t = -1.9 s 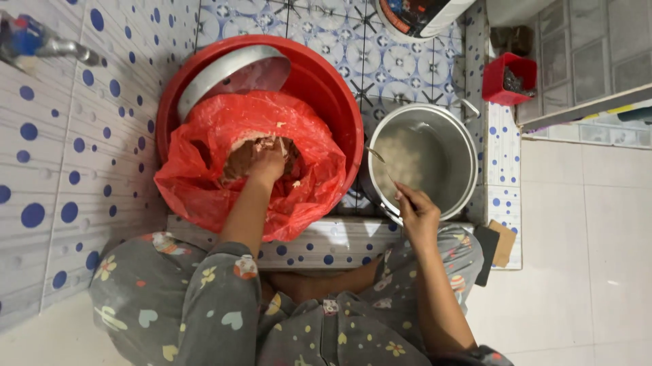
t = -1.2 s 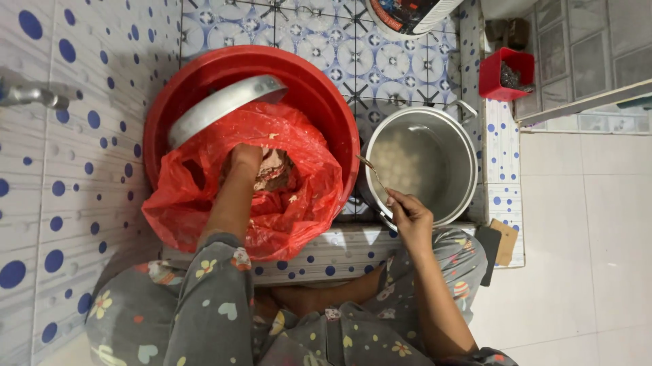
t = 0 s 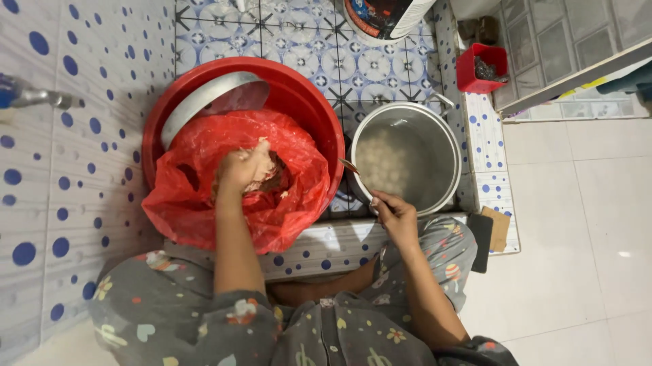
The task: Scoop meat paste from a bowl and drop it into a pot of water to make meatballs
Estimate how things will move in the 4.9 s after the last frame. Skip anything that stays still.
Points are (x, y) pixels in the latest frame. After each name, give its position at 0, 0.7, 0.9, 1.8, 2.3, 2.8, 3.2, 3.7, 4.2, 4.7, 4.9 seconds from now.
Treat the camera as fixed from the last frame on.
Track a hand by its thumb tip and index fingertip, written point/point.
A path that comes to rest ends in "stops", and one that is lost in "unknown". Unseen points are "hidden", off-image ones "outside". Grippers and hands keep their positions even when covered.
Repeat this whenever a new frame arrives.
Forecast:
gold metal spoon: (357, 176) (325, 196) (314, 198) (323, 194) (325, 190) (327, 186) (329, 185) (330, 177) (311, 147) (301, 167) (311, 174)
ball of meat paste: (257, 159) (231, 153) (238, 158) (249, 152) (249, 151) (254, 138) (258, 134) (267, 144) (277, 151) (285, 158) (297, 162)
left hand: (266, 154)/(259, 162) (246, 145)/(237, 141) (264, 150)/(249, 153) (270, 152)/(263, 158) (282, 150)/(266, 155) (280, 136)/(268, 129) (271, 128)/(269, 138) (303, 144)/(287, 148) (311, 155)/(297, 148) (301, 169)/(295, 158) (299, 171)/(297, 165)
right hand: (374, 201)/(373, 191) (344, 220)/(342, 209) (335, 221)/(333, 209) (342, 218)/(340, 208) (344, 215)/(342, 204) (346, 211)/(345, 202) (347, 210)/(346, 201) (350, 203)/(349, 192) (340, 177)/(331, 167) (326, 188)/(316, 180) (339, 189)/(332, 182)

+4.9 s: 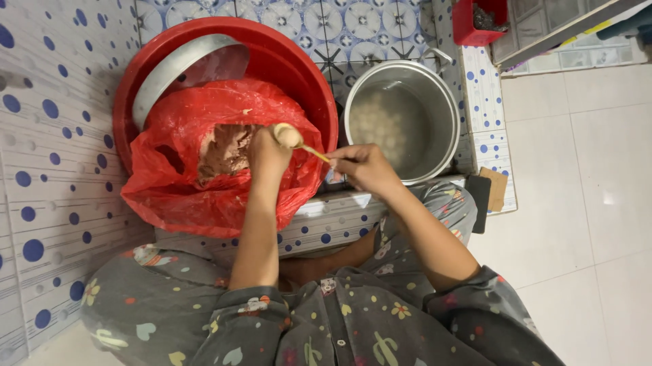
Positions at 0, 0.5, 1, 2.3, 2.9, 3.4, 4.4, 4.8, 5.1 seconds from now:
gold metal spoon: (306, 147) (378, 139) (391, 127) (410, 134) (421, 136) (420, 133) (414, 131) (359, 115) (292, 119)
ball of meat paste: hidden hidden hidden (230, 139) (212, 141) (218, 142) (239, 134) (240, 125) (244, 121)
left hand: (291, 145)/(288, 139) (260, 141)/(254, 137) (265, 161)/(259, 144) (206, 118)/(232, 127) (226, 125)/(217, 125) (225, 126)/(238, 133) (264, 132)/(250, 128) (264, 118)/(254, 120) (273, 119)/(260, 113)
right hand: (337, 162)/(329, 155) (390, 150)/(384, 145) (401, 144)/(397, 137) (416, 158)/(415, 150) (424, 157)/(424, 150) (423, 155)/(424, 148) (418, 154)/(418, 147) (376, 145)/(374, 136) (322, 146)/(312, 136)

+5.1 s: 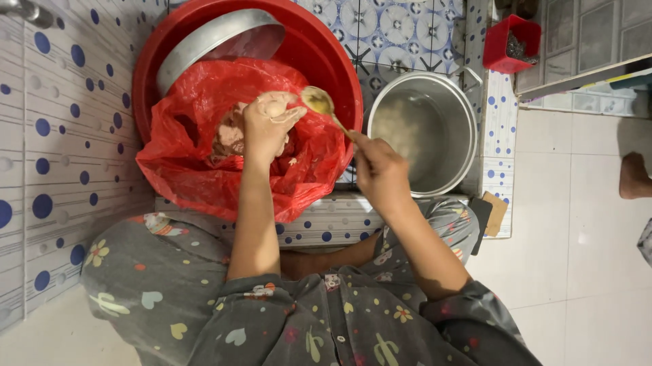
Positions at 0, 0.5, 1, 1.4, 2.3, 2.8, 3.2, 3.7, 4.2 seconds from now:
gold metal spoon: (330, 114) (304, 116) (379, 127) (407, 140) (403, 144) (401, 141) stops
ball of meat paste: (274, 106) (280, 107) (368, 111) hidden hidden hidden hidden hidden hidden
ball of meat paste: hidden hidden hidden hidden (256, 114) (266, 103) (271, 102) (277, 101) (271, 103)
left hand: (304, 109)/(291, 101) (293, 114)/(292, 111) (285, 133)/(271, 125) (282, 153)/(268, 144) (244, 92)/(257, 111) (301, 111)/(279, 105) (284, 93)/(283, 101) (300, 105)/(291, 111) (300, 103)/(288, 108)
right hand: (354, 146)/(348, 135) (328, 145)/(318, 132) (395, 154)/(391, 143) (415, 158)/(412, 152) (412, 165)/(412, 160) (410, 163)/(410, 156) stops

